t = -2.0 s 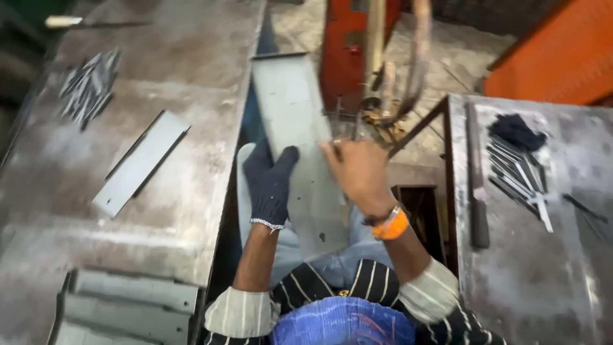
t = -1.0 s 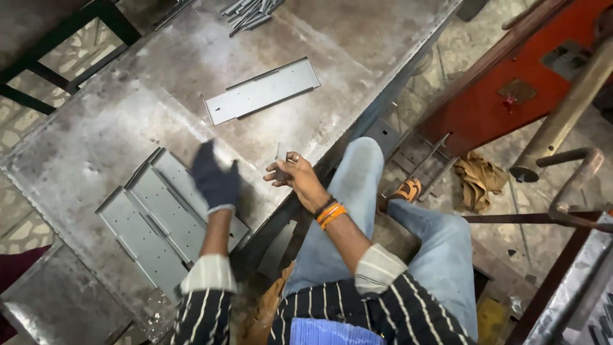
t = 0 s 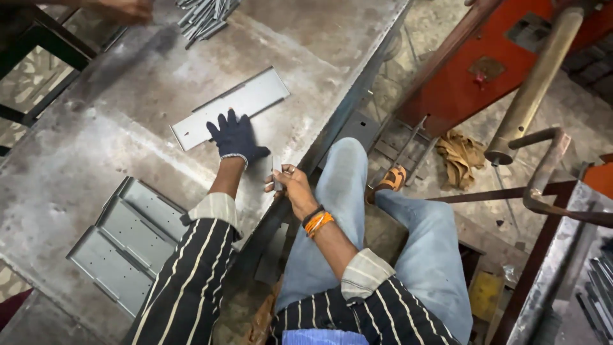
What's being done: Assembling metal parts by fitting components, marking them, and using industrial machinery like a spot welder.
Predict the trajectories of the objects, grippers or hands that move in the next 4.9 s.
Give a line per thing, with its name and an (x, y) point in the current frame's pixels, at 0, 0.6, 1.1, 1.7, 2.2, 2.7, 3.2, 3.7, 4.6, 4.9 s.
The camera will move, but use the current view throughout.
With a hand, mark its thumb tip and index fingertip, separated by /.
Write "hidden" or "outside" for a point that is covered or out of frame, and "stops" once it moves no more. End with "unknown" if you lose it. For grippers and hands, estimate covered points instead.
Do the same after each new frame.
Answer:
grey flanged metal plate: (231, 107) (257, 152) (341, 169) (478, 285) (467, 279) (487, 297) (481, 289) (476, 290) (495, 278) (492, 275)
small flat metal gauge strip: (276, 174) (297, 157) (403, 179) hidden hidden hidden hidden hidden (551, 278) (528, 269)
small metal channel strip: hidden hidden hidden hidden hidden hidden (588, 321) outside (523, 273) (512, 268)
left hand: (269, 155)/(242, 113) (283, 168)/(246, 124) (340, 151)/(338, 146) (485, 253)/(482, 246) (476, 253)/(470, 247) (502, 271)/(497, 263) (494, 263)/(488, 254) (485, 262)/(482, 252) (488, 257)/(486, 254) (487, 265)/(487, 257)
right hand: (275, 171)/(276, 171) (294, 155)/(294, 156) (402, 187)/(397, 182) (602, 304)/(601, 304) (594, 299)/outside outside (584, 328)/(603, 337) outside (546, 282)/(554, 265) (528, 273)/(535, 273)

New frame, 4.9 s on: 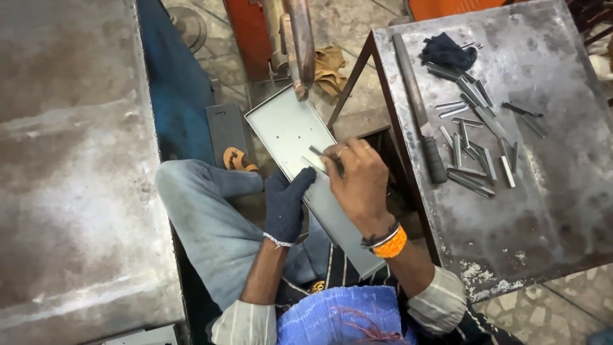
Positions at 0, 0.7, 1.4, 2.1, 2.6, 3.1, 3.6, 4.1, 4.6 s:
grey flanged metal plate: (314, 179) (303, 174) (296, 150) (299, 160) (295, 147) (279, 109) (285, 111) (260, 155) (118, 310)
small flat metal gauge strip: (324, 156) (340, 163) (341, 140) (338, 135) hidden hidden hidden hidden (153, 283)
small metal channel strip: (314, 165) (324, 142) (324, 110) (321, 113) (319, 99) (306, 75) (310, 75) hidden hidden
left hand: (310, 173)/(312, 165) (295, 170)/(294, 162) (295, 149)/(284, 127) (291, 146)/(284, 124) (288, 138)/(283, 121) (268, 90)/(260, 73) (274, 98)/(271, 82) (249, 151)/(239, 129) (100, 321)/(91, 319)
right hand: (326, 159)/(330, 155) (330, 159)/(338, 148) (328, 131)/(331, 104) (323, 128)/(338, 131) (321, 124)/(347, 130) (327, 128)/(325, 99) (331, 131)/(327, 95) (282, 145)/(309, 149) (152, 290)/(174, 286)

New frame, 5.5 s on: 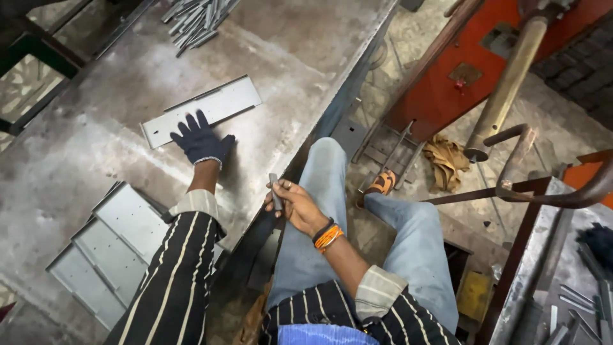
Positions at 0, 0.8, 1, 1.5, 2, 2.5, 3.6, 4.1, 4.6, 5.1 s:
grey flanged metal plate: (201, 111) (270, 149) (278, 136) (424, 221) (532, 288) (513, 277) (499, 236) (489, 232) (487, 231) (501, 238)
small flat metal gauge strip: (275, 192) (290, 186) (321, 171) (458, 240) hidden hidden hidden (476, 235) (480, 245) (517, 244)
small metal channel strip: hidden hidden hidden hidden (577, 315) (597, 318) (480, 230) (471, 231) (473, 227) (510, 219)
left hand: (234, 138)/(200, 110) (277, 164)/(242, 123) (285, 140)/(249, 104) (396, 187)/(395, 182) (489, 242)/(487, 237) (468, 231)/(466, 224) (455, 228)/(456, 219) (450, 229)/(449, 222) (451, 228)/(448, 219) (452, 224)/(449, 209)
right hand: (276, 186)/(269, 188) (291, 181)/(288, 184) (324, 168)/(318, 170) (459, 238)/(450, 230) (570, 317)/(584, 330) (591, 323)/(591, 339) (477, 239)/(483, 230) (469, 248)/(485, 232) (474, 244)/(488, 236) (508, 238)/(547, 235)

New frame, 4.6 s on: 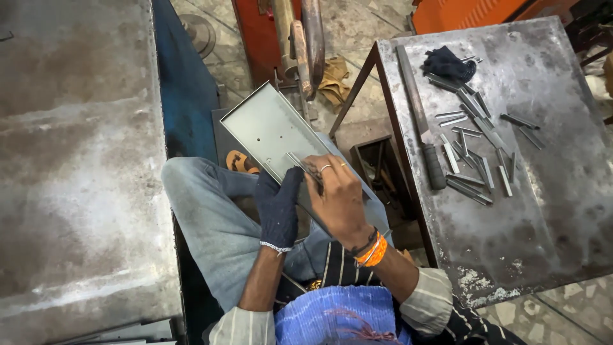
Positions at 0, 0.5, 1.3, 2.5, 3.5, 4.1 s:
grey flanged metal plate: (292, 165) (289, 170) (298, 146) (287, 108) (291, 137) (150, 237)
small flat metal gauge strip: (310, 172) (329, 152) (339, 137) hidden hidden hidden
small metal channel strip: (295, 163) (310, 137) (325, 109) (319, 81) hidden hidden
left hand: (293, 171)/(291, 163) (282, 172)/(276, 159) (292, 140)/(275, 113) (277, 94)/(267, 71) (285, 124)/(277, 98) (156, 227)/(139, 223)
right hand: (307, 175)/(309, 161) (321, 152)/(342, 128) (327, 129)/(336, 107) (327, 123)/(334, 113) (335, 153)/(346, 154) (203, 227)/(228, 221)

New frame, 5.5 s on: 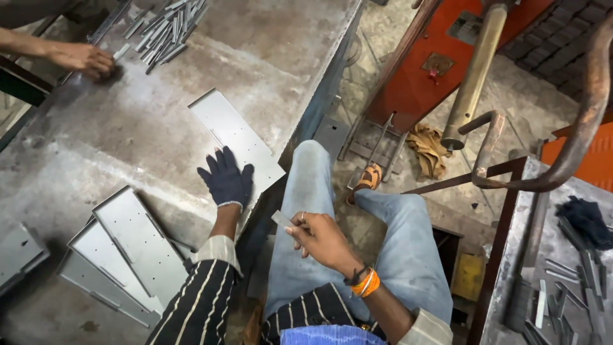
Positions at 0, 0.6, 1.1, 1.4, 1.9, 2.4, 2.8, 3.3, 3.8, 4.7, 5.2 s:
grey flanged metal plate: (236, 142) (235, 167) (227, 153) (266, 164) (408, 228) (409, 228) (428, 231) (431, 227) (421, 220) (440, 230) (445, 228)
small flat metal gauge strip: (284, 222) (287, 213) (306, 206) (355, 185) (473, 247) hidden hidden hidden hidden (473, 231) (483, 233)
small metal channel strip: hidden hidden hidden hidden hidden (556, 287) (547, 263) (504, 227) (557, 283) (516, 248) (482, 219)
left hand: (251, 167)/(223, 149) (224, 173)/(217, 175) (216, 147)/(197, 130) (251, 152)/(255, 147) (411, 207)/(413, 197) (421, 204)/(419, 198) (437, 212)/(436, 198) (436, 218)/(431, 201) (424, 207)/(419, 193) (444, 226)/(440, 218) (442, 222)/(436, 210)
right hand: (287, 230)/(290, 234) (291, 222)/(294, 227) (308, 214)/(311, 220) (357, 192)/(351, 193) (469, 250)/(467, 246) (553, 301)/(568, 307) (542, 273)/(547, 282) (502, 242)/(505, 247) (563, 285)/(568, 290) (475, 232)/(478, 233) (479, 236)/(503, 231)

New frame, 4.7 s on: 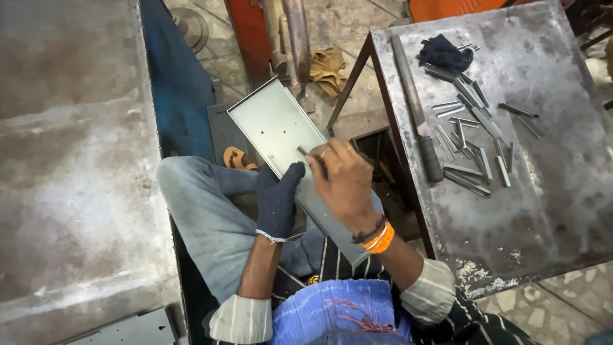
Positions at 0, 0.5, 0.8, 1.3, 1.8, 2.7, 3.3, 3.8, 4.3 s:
grey flanged metal plate: (299, 171) (296, 169) (279, 163) (289, 158) (299, 158) (298, 155) (294, 145) (281, 104) (287, 119)
small flat metal gauge strip: (310, 158) (315, 156) (318, 154) (331, 146) (339, 142) hidden hidden hidden hidden
small metal channel strip: (375, 138) (315, 141) (303, 134) (314, 119) (322, 113) (318, 111) (315, 104) (305, 66) (310, 77)
left hand: (298, 167)/(296, 159) (287, 167)/(282, 158) (283, 165)/(273, 151) (285, 150)/(276, 134) (290, 141)/(285, 123) (291, 134)/(282, 117) (285, 118)/(278, 99) (272, 80)/(270, 67) (274, 99)/(274, 82)
right hand: (313, 158)/(316, 157) (322, 157)/(337, 139) (308, 153)/(309, 131) (318, 141)/(319, 115) (325, 137)/(332, 126) (318, 129)/(337, 135) (317, 124)/(327, 109) (324, 117)/(329, 106) (328, 138)/(334, 128)

